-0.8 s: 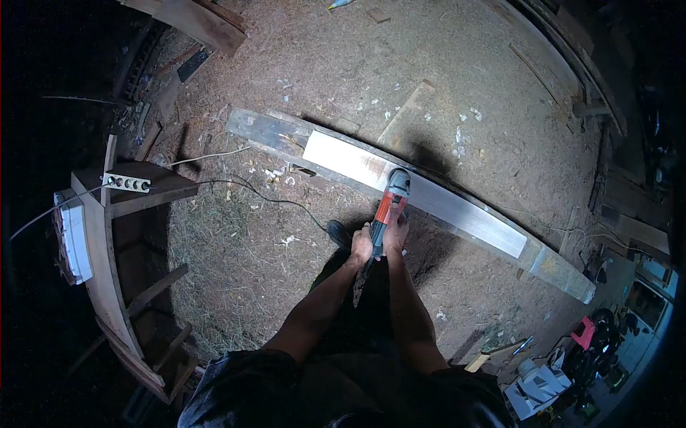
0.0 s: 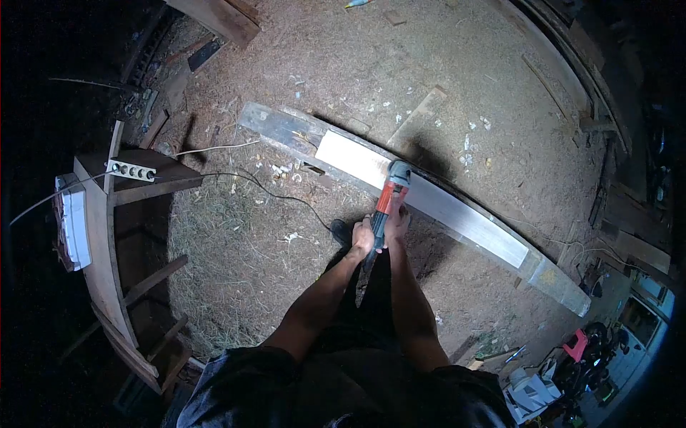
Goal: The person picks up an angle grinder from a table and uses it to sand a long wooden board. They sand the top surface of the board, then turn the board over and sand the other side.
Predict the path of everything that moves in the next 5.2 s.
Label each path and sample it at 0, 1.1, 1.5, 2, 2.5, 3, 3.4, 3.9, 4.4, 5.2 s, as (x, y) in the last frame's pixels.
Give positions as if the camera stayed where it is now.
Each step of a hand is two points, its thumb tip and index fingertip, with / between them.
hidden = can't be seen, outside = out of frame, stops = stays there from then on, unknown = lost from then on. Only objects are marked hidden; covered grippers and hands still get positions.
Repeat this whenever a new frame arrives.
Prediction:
red and black angle grinder: (389, 197) (373, 202) (387, 195) (389, 198) (384, 195) (382, 197) (376, 188) (363, 199) (369, 204) (394, 202)
left hand: (366, 214)/(378, 229) (352, 223)/(365, 234) (365, 213)/(373, 226) (365, 212)/(375, 230) (360, 210)/(365, 230) (358, 217)/(363, 232) (352, 209)/(357, 221) (343, 223)/(356, 230) (346, 226)/(356, 232) (367, 219)/(368, 230)
right hand: (396, 197)/(387, 204) (378, 203)/(379, 208) (396, 193)/(385, 201) (395, 200)/(387, 203) (390, 194)/(380, 200) (386, 199)/(382, 204) (382, 186)/(378, 193) (369, 200)/(369, 205) (375, 205)/(374, 211) (400, 202)/(394, 203)

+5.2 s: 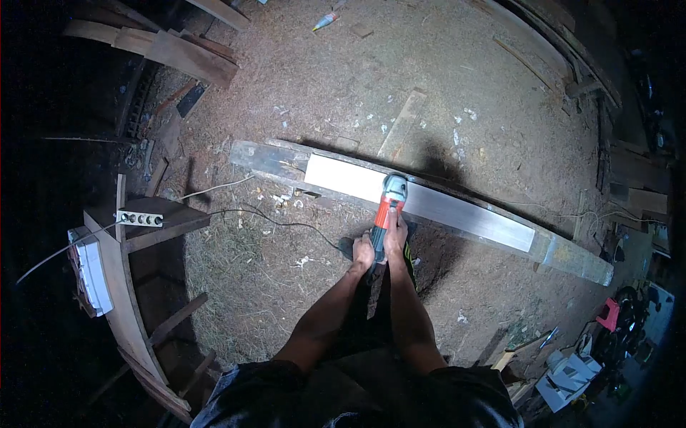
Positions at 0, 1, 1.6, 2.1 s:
red and black angle grinder: (387, 211) (343, 214) (365, 220) (429, 232)
left hand: (364, 232)/(367, 242) (329, 239)/(341, 242) (349, 245)/(361, 248) (407, 253)/(408, 257)
right hand: (391, 210)/(387, 212) (345, 211)/(350, 216) (370, 221)/(372, 225) (438, 233)/(432, 232)

